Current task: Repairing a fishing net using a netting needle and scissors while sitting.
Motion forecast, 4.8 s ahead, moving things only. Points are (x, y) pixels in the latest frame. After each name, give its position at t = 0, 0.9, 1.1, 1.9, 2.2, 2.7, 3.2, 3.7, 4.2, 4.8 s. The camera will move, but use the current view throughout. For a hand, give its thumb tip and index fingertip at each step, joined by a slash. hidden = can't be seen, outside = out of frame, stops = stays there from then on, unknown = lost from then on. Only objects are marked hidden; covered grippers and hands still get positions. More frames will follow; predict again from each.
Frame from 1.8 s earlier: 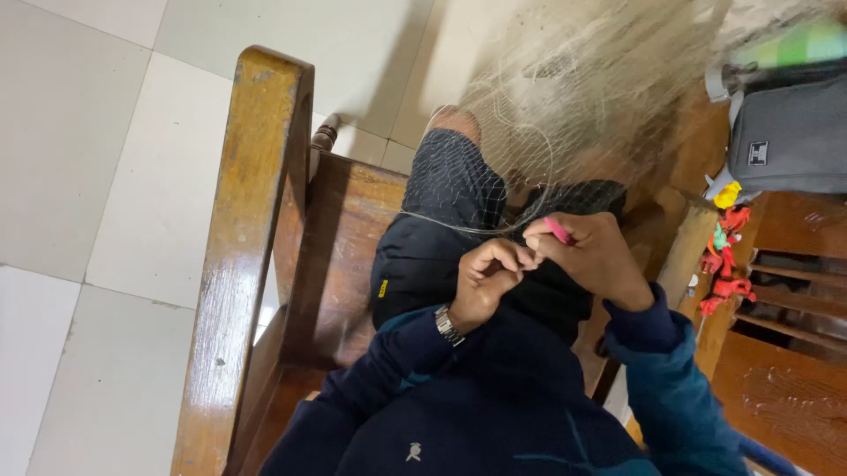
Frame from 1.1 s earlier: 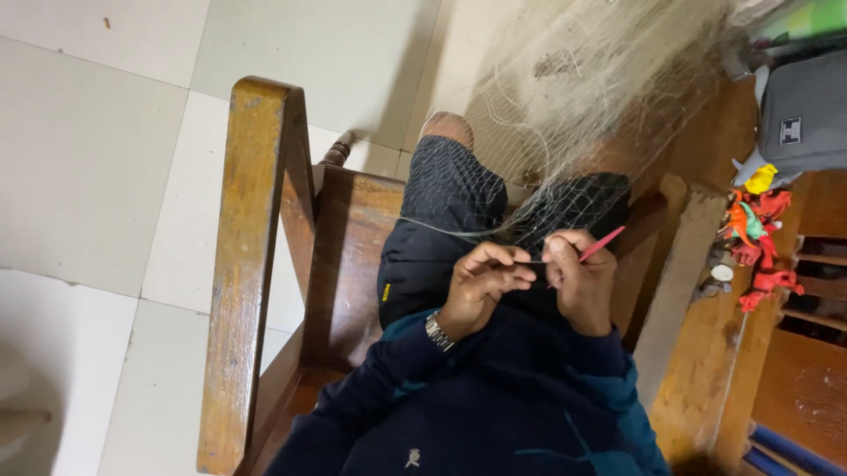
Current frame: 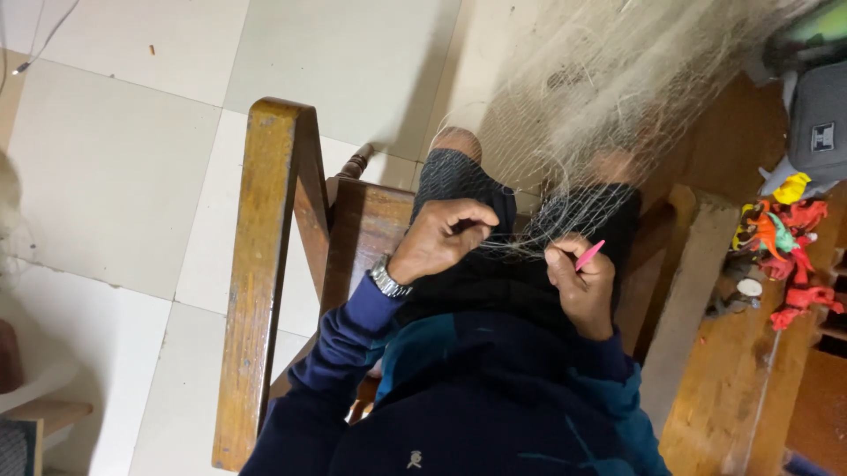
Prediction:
pink netting needle: (584, 259) (588, 253) (589, 256) (575, 241) (555, 235) (507, 262) (493, 251) (504, 238) (527, 236) (521, 230)
translucent fishing net: (602, 103) (595, 101) (597, 105) (587, 106) (579, 95) (578, 99) (577, 99) (586, 99) (598, 117) (588, 110)
left hand: (485, 230)/(492, 222) (511, 240)/(513, 235) (509, 240)/(511, 233) (502, 229)/(501, 229) (495, 224)/(493, 225) (489, 223)/(487, 221) (486, 224)/(484, 223) (483, 225)/(481, 224) stops
right hand: (549, 252)/(546, 253) (554, 245)/(552, 248) (556, 247)/(555, 248) (566, 245)/(561, 240) (557, 227)/(552, 222) (504, 247)/(500, 247) (489, 277)/(501, 257) (517, 250)/(518, 247) (695, 354)/(704, 343) (673, 370)/(676, 359)

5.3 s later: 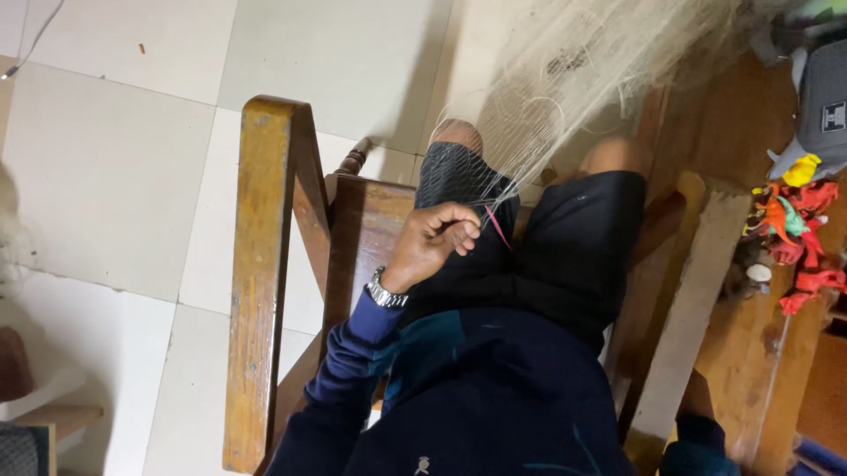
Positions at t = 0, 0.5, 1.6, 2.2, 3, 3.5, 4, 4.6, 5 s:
black-handled scissors: hidden (794, 377) (500, 273) (495, 261) (497, 258) (555, 246) (536, 205) (523, 204) (536, 235)
translucent fishing net: (582, 79) (587, 67) (584, 66) (579, 64) (581, 67) (588, 65) (594, 65) (604, 57) (594, 67)
left hand: (470, 224)/(476, 227) (468, 226)/(474, 231) (471, 229)/(477, 231) (475, 233)/(478, 236) (473, 232)/(474, 238) (464, 224)/(467, 226) (476, 217)/(476, 222) (485, 195)/(487, 200) (504, 200)/(505, 202)
right hand: (657, 399)/(657, 388) (709, 388)/(708, 378) (492, 328)/(502, 283) (488, 307)/(497, 264) (491, 305)/(500, 258) (511, 294)/(520, 245) (510, 247)/(518, 193) (489, 247)/(501, 190) (520, 283)/(509, 239)

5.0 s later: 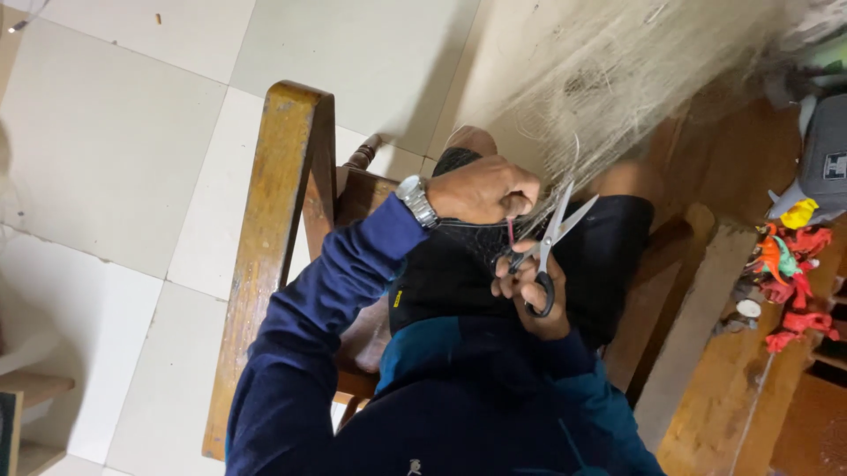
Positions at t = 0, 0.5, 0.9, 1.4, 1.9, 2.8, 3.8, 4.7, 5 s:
black-handled scissors: (547, 243) (554, 250) (551, 249) (552, 248) (552, 236) (583, 255) (543, 252) (471, 276) (449, 278)
translucent fishing net: (622, 86) (608, 91) (612, 92) (609, 91) (594, 81) (600, 85) (592, 80) (620, 83) (614, 82)
left hand: (520, 206)/(521, 208) (476, 218)/(493, 206) (508, 232)/(518, 224) (511, 224)/(511, 232) (503, 215)/(506, 218) (479, 204)/(484, 215) (443, 205)/(450, 210) (458, 206)/(457, 214) (454, 208)/(452, 216)
right hand: (528, 288)/(519, 245) (541, 292)/(526, 247) (540, 293)/(523, 248) (539, 290)/(524, 248) (534, 272)/(528, 232) (554, 296)/(564, 256) (523, 299)/(520, 259) (463, 311)/(474, 269) (446, 311)/(454, 267)

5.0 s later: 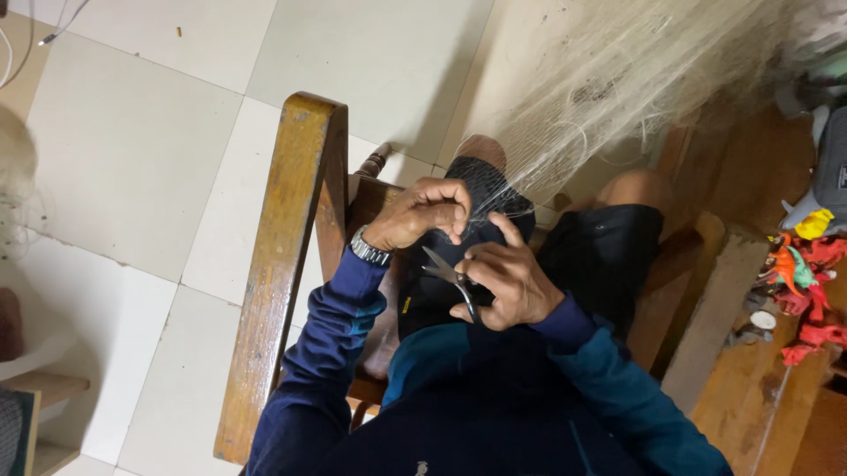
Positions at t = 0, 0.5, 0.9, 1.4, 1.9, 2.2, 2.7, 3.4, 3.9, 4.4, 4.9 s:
pink netting needle: (510, 230) (507, 228) (522, 239) (552, 239) (560, 239) (552, 239) (535, 243) (527, 241) (530, 241) (523, 232) (515, 240)
black-handled scissors: (458, 280) (435, 277) (472, 315) (504, 293) (497, 294) (502, 294) (555, 282) (572, 268) (572, 267) (549, 276) (513, 297)
translucent fishing net: (622, 90) (621, 88) (634, 104) (647, 113) (655, 111) (648, 105) (634, 104) (616, 98) (628, 99) (629, 94) (616, 96)
left hand: (464, 211)/(461, 220) (465, 216)/(465, 221) (500, 217)/(501, 225) (518, 212)/(519, 216) (561, 257)/(555, 228) (531, 225)/(542, 219) (505, 245)/(533, 233) (511, 237)/(515, 229) (506, 242)/(506, 235) (498, 232)/(499, 238) (482, 229)/(486, 234)
right hand: (455, 312)/(463, 269) (448, 305)/(446, 266) (476, 353)/(479, 315) (491, 333)/(502, 292) (490, 340)/(500, 296) (491, 343)/(500, 299) (516, 324)/(522, 289) (542, 307)/(540, 271) (538, 304)/(540, 268) (527, 323)/(526, 283) (506, 351)/(504, 316)

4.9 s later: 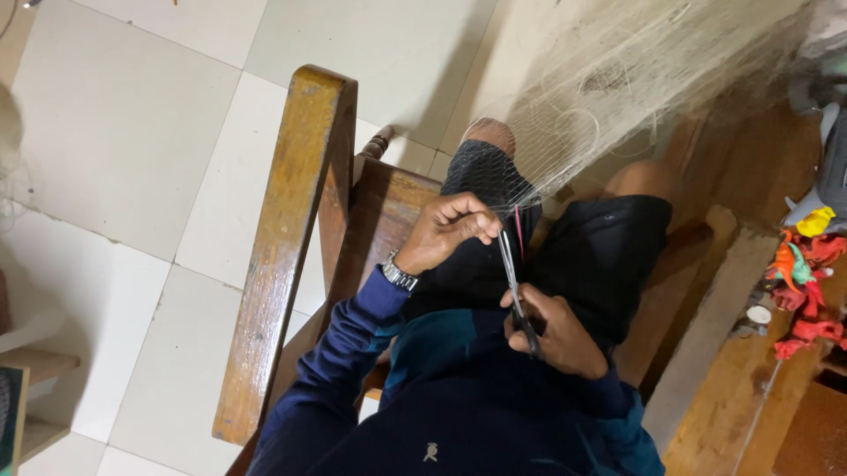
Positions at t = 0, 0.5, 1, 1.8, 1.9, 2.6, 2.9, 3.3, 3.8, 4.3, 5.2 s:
pink netting needle: (519, 231) (519, 230) (520, 229) (530, 226) (529, 225) (527, 226) (526, 226) (552, 224) (540, 232) (529, 230) (535, 234)
black-handled scissors: (515, 288) (501, 264) (497, 255) (595, 232) (578, 216) (521, 196) (575, 222) (589, 232) (566, 248) (568, 242) (625, 203)
translucent fishing net: (629, 86) (631, 87) (632, 87) (640, 85) (644, 84) (641, 75) (647, 80) (644, 94) (647, 91) (652, 92) (639, 89)
left hand: (486, 219)/(490, 224) (485, 227)/(487, 229) (481, 223)/(483, 227) (483, 198)/(487, 203) (488, 191)/(488, 196) (502, 195)/(495, 203) (532, 193)/(528, 192) (525, 207)/(538, 204) (521, 229)/(538, 224) (523, 220)/(538, 213) (520, 184)/(529, 171)
right hand: (508, 342)/(504, 307) (489, 311)/(501, 277) (480, 298)/(502, 265) (543, 260)/(559, 221) (530, 241)/(545, 203) (501, 206)/(512, 190) (537, 240)/(555, 217) (546, 250)/(568, 225) (533, 256)/(552, 238) (532, 252)/(550, 235) (586, 231)/(595, 184)

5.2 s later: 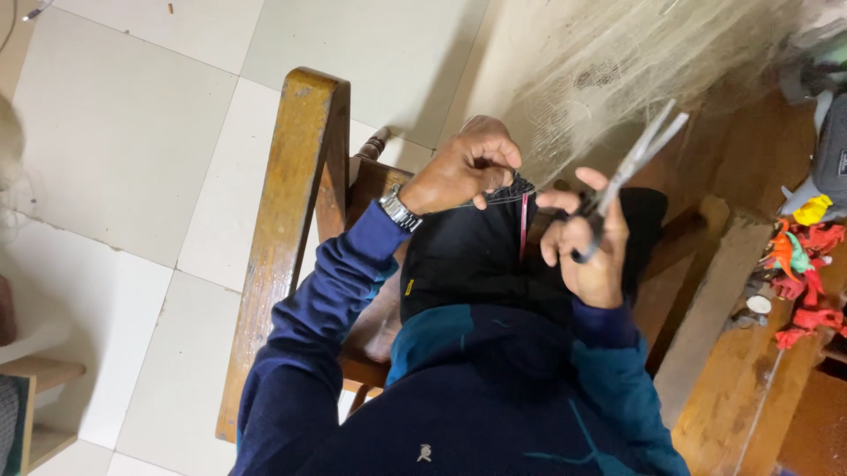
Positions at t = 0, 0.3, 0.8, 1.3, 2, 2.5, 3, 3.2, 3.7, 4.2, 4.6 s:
pink netting needle: (524, 225) (528, 216) (519, 221) (507, 218) (492, 214) (493, 212) (501, 217) stops
black-handled scissors: (611, 190) (548, 248) (492, 266) (498, 257) (482, 236) (481, 229) (534, 244) (518, 255) (492, 252) (484, 239) (487, 239)
translucent fishing net: (622, 77) (632, 78) (624, 74) (591, 34) (595, 43) (597, 43) (604, 44) (602, 47) (599, 46) (604, 46) (608, 47)
left hand: (508, 175)/(517, 162) (480, 167)/(491, 154) (458, 175)/(461, 166) (456, 180)/(456, 167) (460, 189)/(460, 176) (456, 190)/(453, 178) (455, 180)/(453, 169) (450, 185)/(447, 176) (450, 195)/(447, 191) (456, 203)/(454, 197) (458, 205)/(455, 203)
right hand: (574, 220)/(582, 173) (558, 290)/(517, 250) (515, 308)/(468, 283) (513, 301)/(479, 278) (489, 275)/(468, 257) (488, 275)/(470, 256) (513, 288)/(514, 257) (502, 301)/(508, 269) (508, 290)/(483, 286) (491, 275)/(474, 270) (494, 276)/(477, 271)

